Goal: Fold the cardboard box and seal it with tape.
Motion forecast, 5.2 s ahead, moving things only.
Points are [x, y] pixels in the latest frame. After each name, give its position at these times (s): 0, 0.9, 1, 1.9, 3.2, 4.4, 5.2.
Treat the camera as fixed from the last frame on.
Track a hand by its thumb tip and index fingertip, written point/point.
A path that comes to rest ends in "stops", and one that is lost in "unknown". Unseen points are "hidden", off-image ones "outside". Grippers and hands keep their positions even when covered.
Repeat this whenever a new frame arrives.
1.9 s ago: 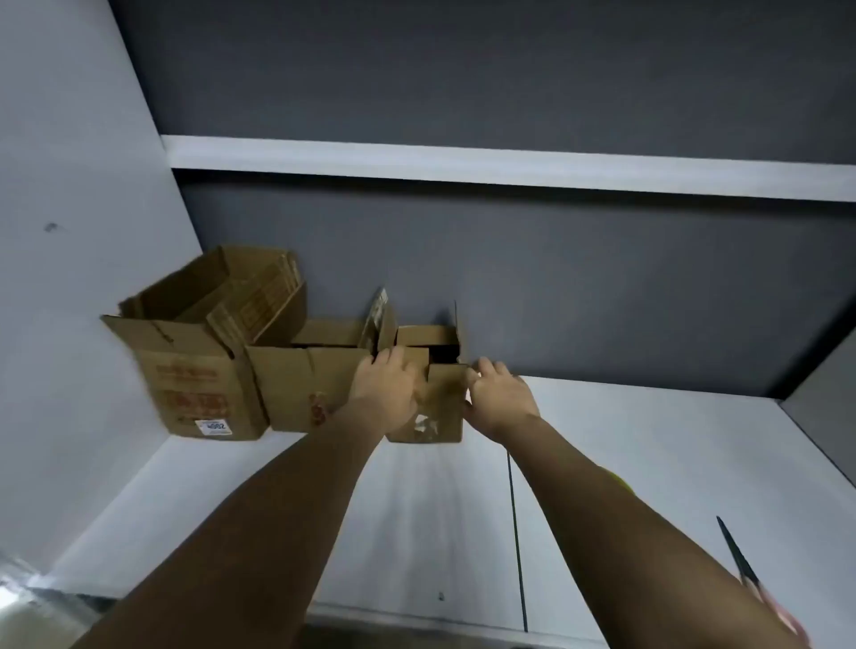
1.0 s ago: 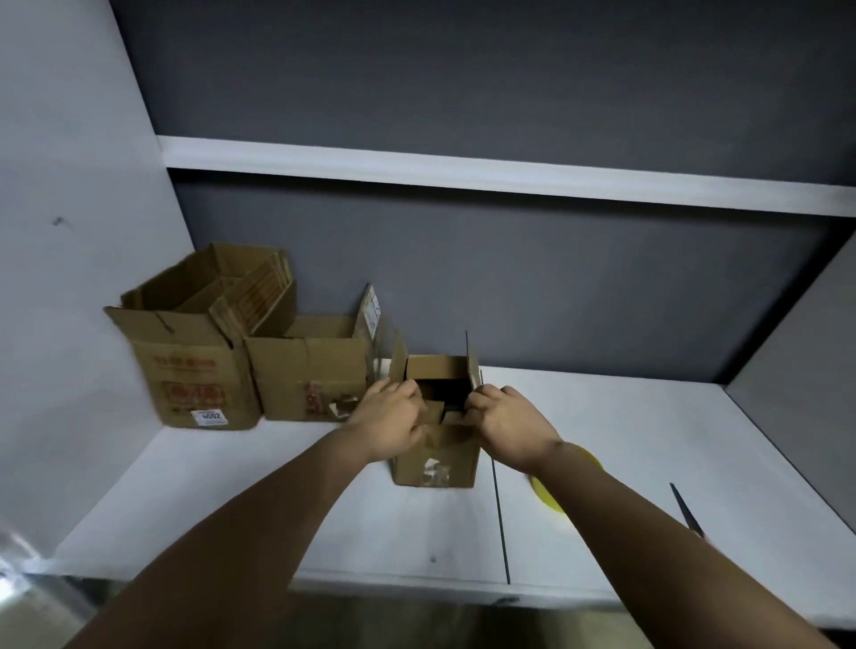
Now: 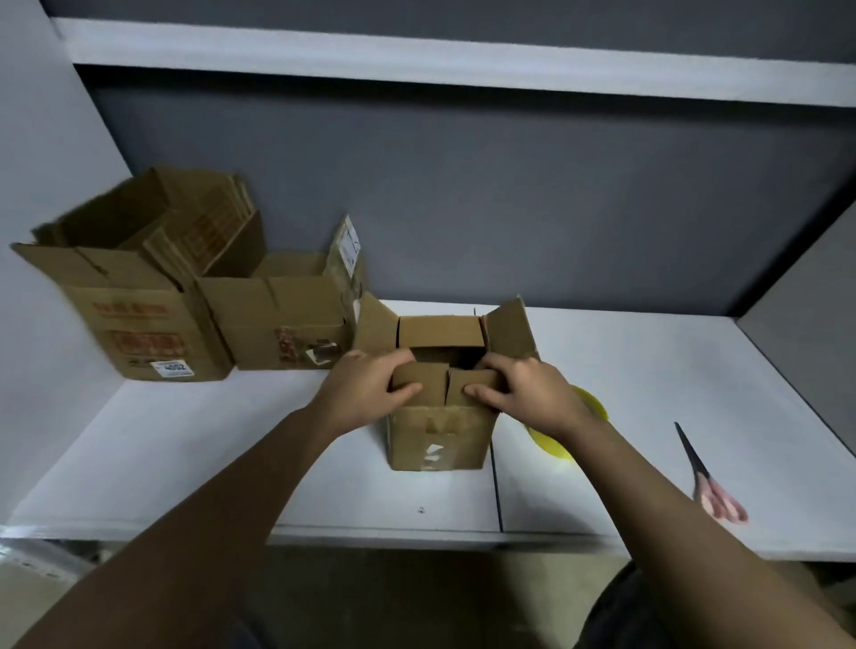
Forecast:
small cardboard box: [441, 399] [434, 390] [434, 389] [435, 390] [433, 379] stops
yellow tape roll: [570, 420] [570, 420] [570, 420] [570, 420] [579, 417] [571, 504] [499, 467]
left hand: [421, 381]/[414, 370] [426, 360]/[429, 352] [426, 361]/[430, 352] [427, 368]/[426, 348] [584, 445]/[582, 409] [557, 442]/[557, 434] [508, 427]/[497, 450]
right hand: [466, 384]/[475, 371] [442, 363]/[442, 363] [441, 363]/[442, 362] [436, 361]/[443, 363] [651, 471]/[641, 473] [607, 518]/[574, 465] [527, 413]/[528, 421]

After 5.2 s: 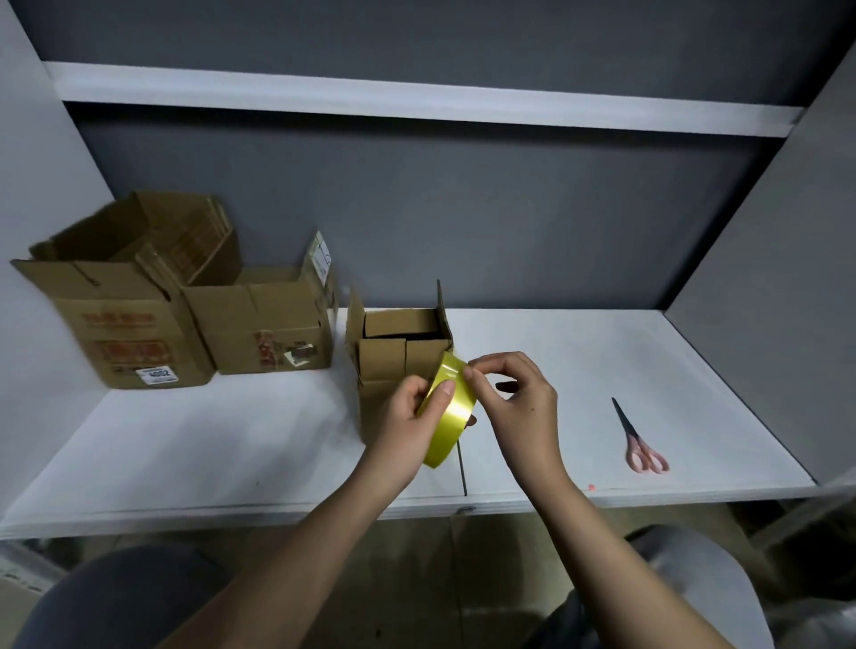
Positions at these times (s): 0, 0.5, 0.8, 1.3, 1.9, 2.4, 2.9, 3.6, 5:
yellow tape roll: [448, 409] [434, 423] [411, 449] [417, 449] [410, 446] [399, 458] [411, 444] [380, 453] [405, 448]
left hand: [453, 378]/[447, 398] [448, 413]/[431, 409] [424, 402]/[425, 417] [437, 397]/[448, 420] [418, 405]/[423, 421] [421, 402]/[425, 430] [438, 433]/[421, 433] [395, 400]/[405, 427] [382, 324]/[391, 311]
right hand: [469, 369]/[470, 375] [459, 357]/[473, 366] [456, 356]/[466, 369] [437, 344]/[452, 351] [449, 328]/[463, 342] [406, 326]/[429, 331] [456, 294]/[475, 307] [404, 289]/[422, 300] [414, 311]/[423, 312]

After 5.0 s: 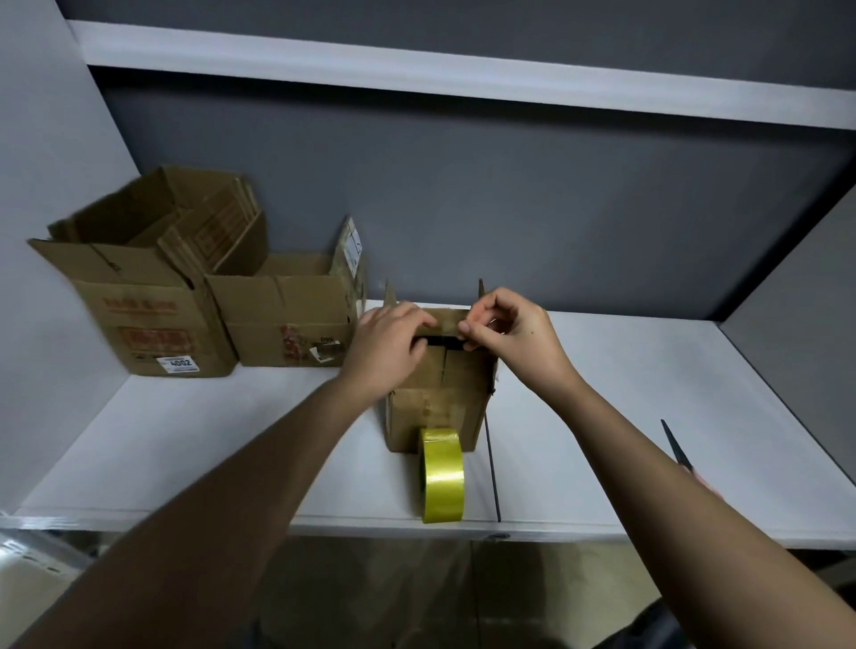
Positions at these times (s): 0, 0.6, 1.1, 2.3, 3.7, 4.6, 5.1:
left hand: [423, 333]/[433, 318] [450, 353]/[453, 348] [447, 352]/[448, 351] [435, 360]/[437, 345] [426, 352]/[435, 339] [441, 360]/[436, 326] [439, 358]/[436, 321]
right hand: [463, 324]/[473, 325] [458, 317]/[467, 317] [454, 343]/[456, 319] [461, 358]/[458, 314] [456, 363]/[453, 314] [452, 360]/[455, 312] [450, 340]/[452, 309]

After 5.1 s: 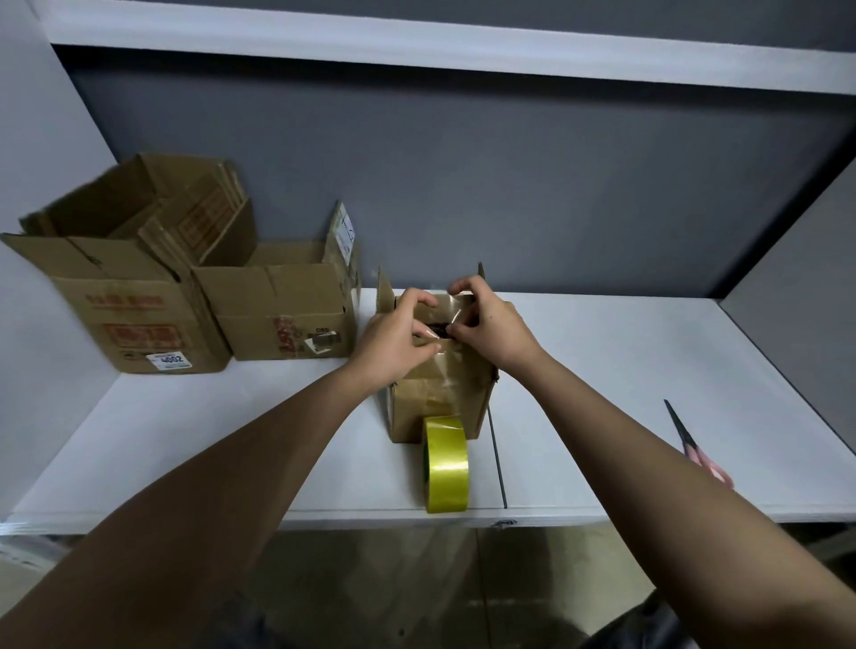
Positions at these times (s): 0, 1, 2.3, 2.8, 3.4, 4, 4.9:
pink-handled scissors: [694, 450] [694, 450] [694, 450] [694, 450] [694, 450] [719, 446] [710, 438]
left hand: [440, 345]/[435, 307] [435, 349]/[431, 334] [439, 361]/[429, 360] [443, 360]/[433, 351] [451, 426]/[423, 439] [502, 418]/[454, 386] [599, 441]/[586, 409]
right hand: [450, 326]/[451, 294] [439, 331]/[456, 301] [450, 359]/[460, 359] [445, 360]/[448, 344] [574, 358]/[559, 360] [708, 463]/[691, 452] [695, 438]/[713, 467]

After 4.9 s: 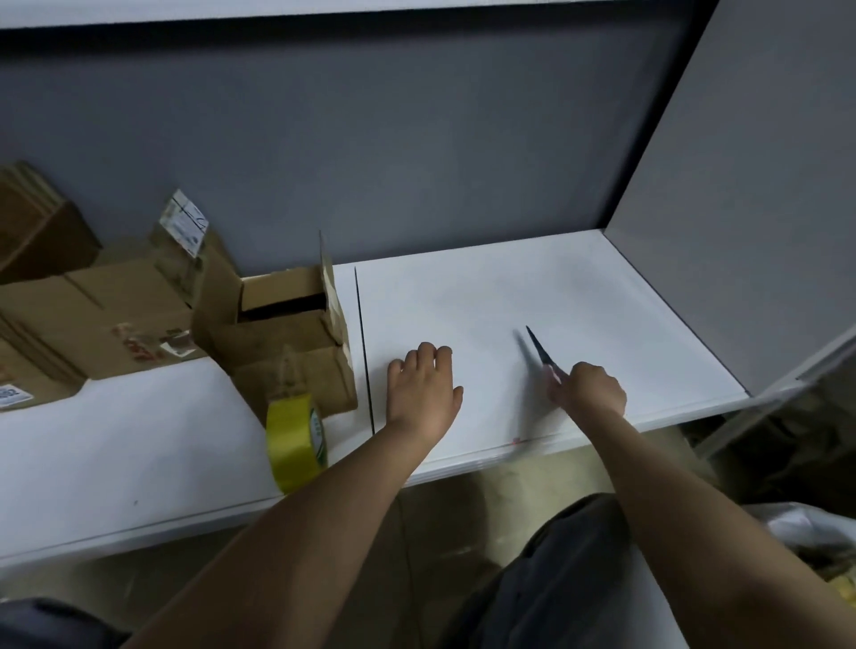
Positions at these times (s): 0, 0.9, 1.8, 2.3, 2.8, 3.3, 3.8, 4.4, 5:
yellow tape roll: [296, 443] [300, 446] [298, 446] [299, 443] [290, 448] [358, 423] [429, 377] [434, 358] [429, 370]
pink-handled scissors: [552, 367] [300, 403] [260, 371] [252, 367] [247, 399] [380, 414] [515, 359] [513, 359] hidden
left hand: [454, 390]/[439, 361] [296, 407]/[274, 407] [298, 410]/[277, 406] [298, 406]/[277, 401] [300, 437]/[271, 428] [358, 432]/[337, 401] [434, 408]/[413, 370] [447, 378]/[450, 343] [421, 366]/[403, 352]
right hand: [553, 369]/[571, 393] [363, 402]/[396, 389] [344, 367]/[362, 370] [349, 369]/[370, 368] [355, 392]/[374, 397] [454, 416]/[473, 419] [526, 385]/[540, 401] [521, 375]/[539, 385] [457, 332]/[466, 336]

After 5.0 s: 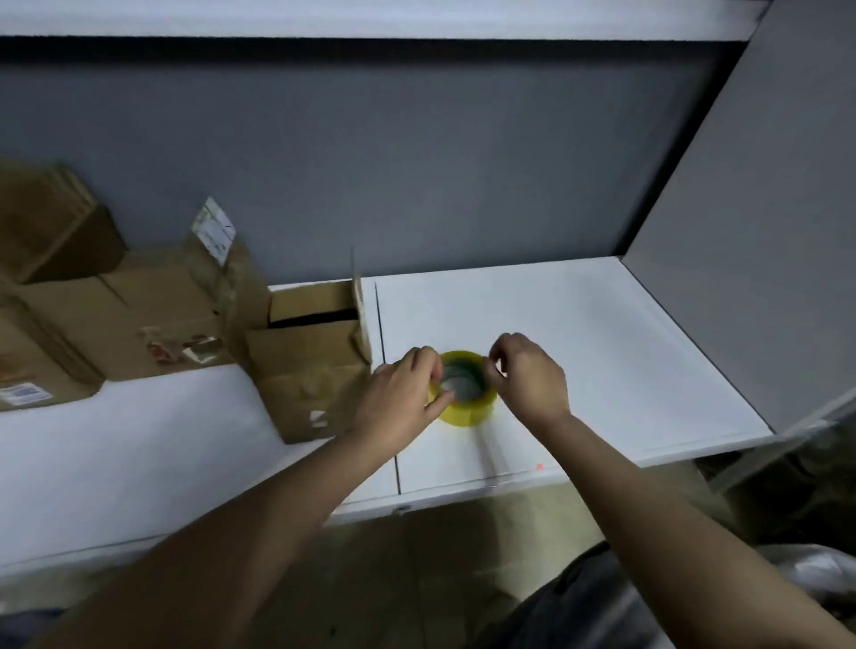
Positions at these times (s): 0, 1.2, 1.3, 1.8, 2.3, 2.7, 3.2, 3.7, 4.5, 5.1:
small cardboard box: [310, 359] [303, 363] [300, 364] [297, 369] [300, 366] [299, 370] [324, 352] [310, 376] [294, 392] [315, 382]
left hand: [453, 388]/[435, 372] [303, 354]/[292, 341] [297, 343]/[289, 341] [296, 341]/[291, 341] [301, 363]/[292, 339] [282, 381]/[279, 321] [295, 418]/[295, 370] [303, 411]/[289, 346] [249, 384]/[181, 329] [295, 403]/[300, 358]
right hand: [487, 355]/[495, 358] [296, 338]/[307, 336] [300, 336]/[310, 338] [291, 328]/[301, 330] [303, 368]/[305, 348] [315, 383]/[333, 333] [347, 431]/[355, 403] [311, 412]/[327, 349] [357, 344]/[394, 291] [330, 379]/[340, 347]

